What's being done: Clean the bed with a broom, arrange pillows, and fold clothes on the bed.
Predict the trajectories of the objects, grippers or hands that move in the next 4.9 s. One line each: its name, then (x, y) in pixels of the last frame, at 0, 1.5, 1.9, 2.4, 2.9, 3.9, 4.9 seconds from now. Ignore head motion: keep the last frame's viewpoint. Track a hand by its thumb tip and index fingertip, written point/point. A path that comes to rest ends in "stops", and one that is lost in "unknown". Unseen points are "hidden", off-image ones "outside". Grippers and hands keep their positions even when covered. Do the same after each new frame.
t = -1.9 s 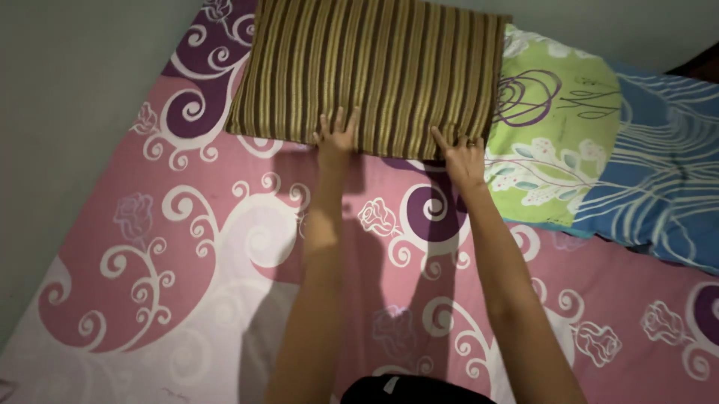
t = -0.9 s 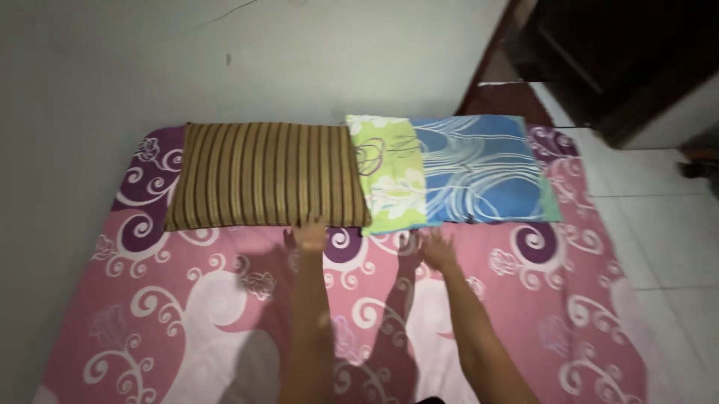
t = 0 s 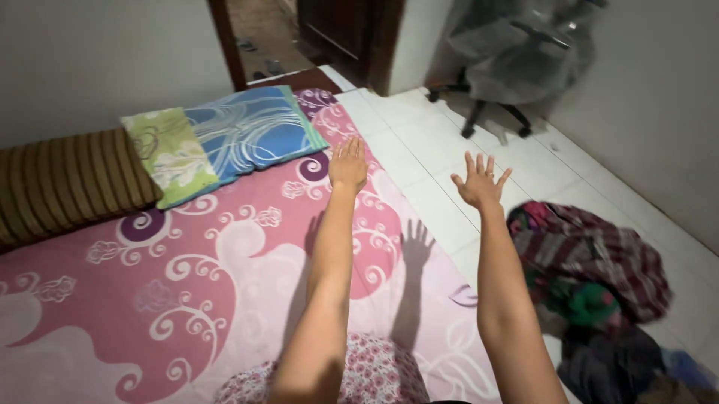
bundle of maroon plaid cloth and purple-green floral blanket: (590, 264) (609, 270) (622, 250) (580, 160) (436, 120) (415, 259) (415, 259)
pink and white checked blanket: hidden hidden (715, 214) (715, 214) (715, 214) (715, 214) outside
left hand: (367, 164)/(359, 139) (559, 262)/(506, 260) (578, 242)/(564, 264) (491, 158)/(501, 161) (381, 113)/(387, 118) (520, 218)/(507, 199) (507, 230)/(495, 214)
right hand: (452, 177)/(470, 153) (585, 296)/(608, 265) (640, 245)/(662, 238) (577, 142)/(599, 124) (457, 118)/(486, 82) (548, 243)/(573, 216) (620, 220)/(618, 226)

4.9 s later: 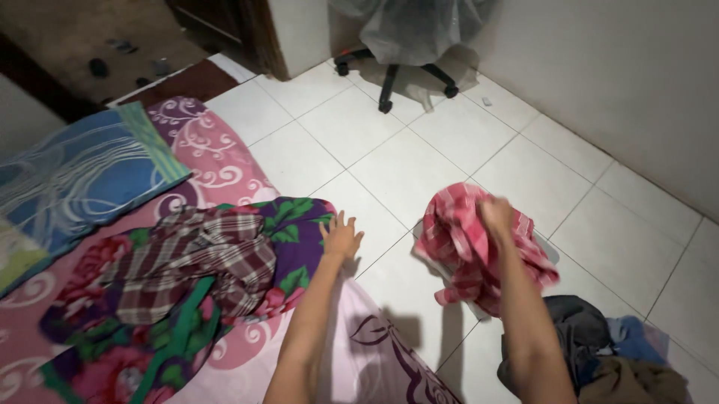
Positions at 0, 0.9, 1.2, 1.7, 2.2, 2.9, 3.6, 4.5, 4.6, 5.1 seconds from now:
pink and white checked blanket: (477, 245) (56, 252) outside outside outside (102, 253) (59, 322) outside outside outside
left hand: (363, 234)/(353, 216) (3, 217)/outside outside (93, 214)/(88, 193) (47, 179)/(34, 162) (107, 190)/(148, 189) (87, 250)/(121, 235) outside outside outside
right hand: (479, 203)/(481, 209) (133, 147)/(131, 133) (82, 145)/(88, 138) (98, 123)/(114, 135) (215, 150)/(199, 125) (106, 131)/(113, 146) (22, 233)/(29, 243) (95, 317)/(125, 291) (96, 294)/(113, 278) (169, 88)/(138, 88)

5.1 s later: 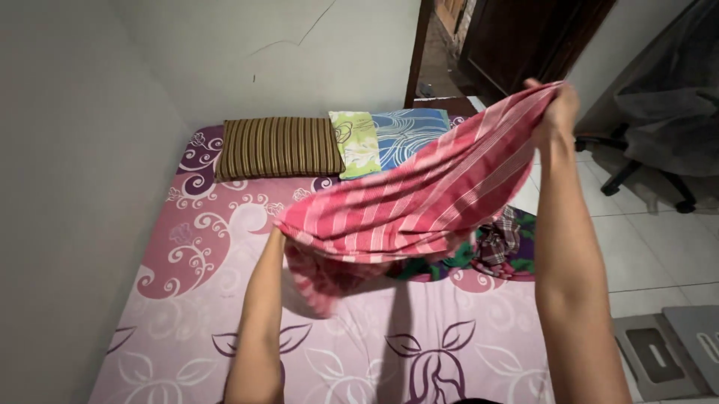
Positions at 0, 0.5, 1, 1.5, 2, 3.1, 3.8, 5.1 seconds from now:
pink and white checked blanket: (416, 202) (398, 223) (430, 225) (419, 198) (381, 180) (400, 213) (406, 207) (403, 214)
left hand: (319, 195)/(335, 187) (387, 198)/(390, 193) (425, 165)/(398, 135) (359, 77)/(363, 72) (269, 24)/(264, 27) (321, 123)/(313, 115) (392, 127)/(393, 116) (404, 115)/(381, 98)
right hand: (566, 86)/(545, 84) (416, 207)/(418, 165) (435, 129)/(426, 120) (480, 168)/(479, 156) (474, 175)/(473, 168) (469, 196)/(468, 192) (432, 149)/(427, 131) (400, 158)/(411, 144)

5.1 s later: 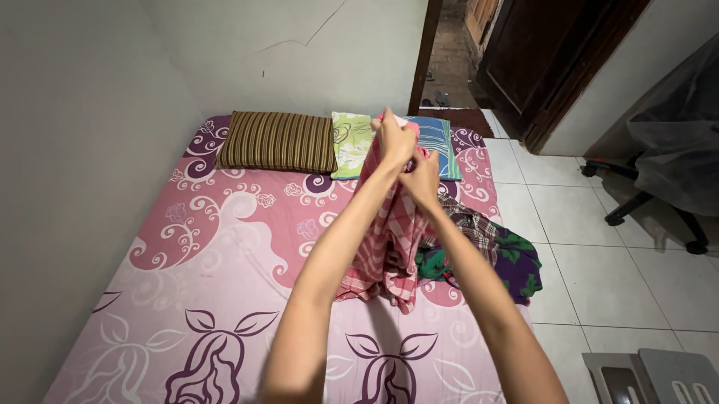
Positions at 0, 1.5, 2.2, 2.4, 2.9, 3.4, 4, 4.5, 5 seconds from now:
pink and white checked blanket: (391, 230) (405, 233) (402, 242) (402, 244) (402, 239) (392, 250) (394, 244) (386, 249) (400, 244)
left hand: (404, 126)/(383, 106) (413, 178)/(425, 168) (380, 166)/(358, 172) (377, 171)/(377, 168) (410, 162)/(411, 168) (348, 175)/(344, 172) (318, 148)/(318, 145) (257, 158)/(260, 160) (364, 152)/(371, 138)
right hand: (396, 171)/(409, 158) (447, 173)/(442, 173) (505, 156)/(500, 156) (493, 151)/(488, 156) (427, 203)/(422, 185) (475, 202)/(472, 194) (564, 159)/(562, 160) (573, 171)/(590, 165) (514, 157)/(518, 150)

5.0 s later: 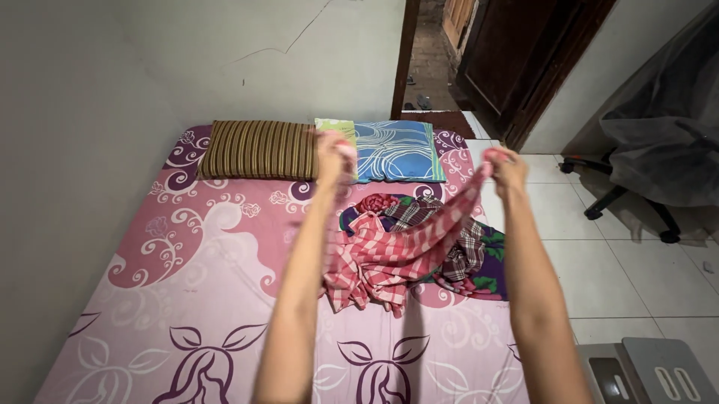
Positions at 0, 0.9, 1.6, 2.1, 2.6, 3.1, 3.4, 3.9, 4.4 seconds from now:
pink and white checked blanket: (382, 249) (394, 238) (405, 221) (392, 222) (416, 232) (411, 227) (393, 251) (389, 263) (385, 261)
left hand: (339, 157)/(346, 143) (396, 187)/(400, 182) (361, 195)/(376, 188) (346, 179)/(350, 160) (325, 235)/(352, 227) (290, 220)/(275, 217) (365, 214)/(350, 202) (417, 162)/(417, 159) (394, 147)/(397, 147)
right hand: (488, 155)/(492, 148) (457, 135)/(454, 139) (537, 97)/(535, 96) (522, 94)/(526, 85) (595, 95)/(597, 82) (659, 88)/(642, 84) (517, 125)/(512, 113) (435, 168)/(435, 145) (420, 172)/(421, 171)

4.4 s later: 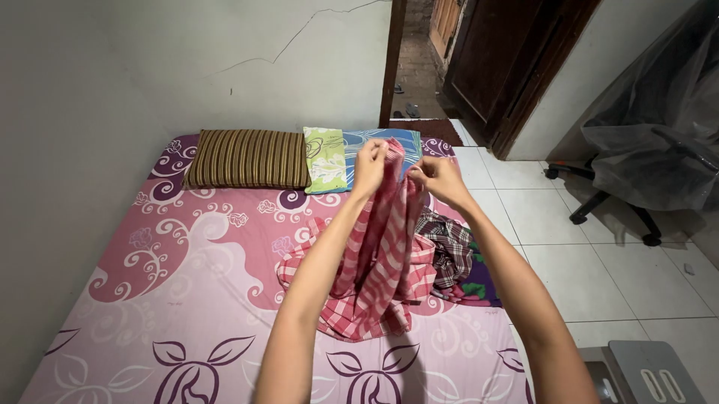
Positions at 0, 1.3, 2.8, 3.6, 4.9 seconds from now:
pink and white checked blanket: (376, 258) (409, 229) (400, 238) (412, 223) (361, 232)
left hand: (386, 145)/(389, 146) (306, 220)/(305, 211) (348, 189)/(361, 166) (377, 216)/(366, 206) (158, 177)/(145, 165)
right hand: (411, 169)/(412, 169) (630, 71)/(634, 75) (513, 152)/(512, 150) (490, 110)/(492, 108) (579, 182)/(572, 168)

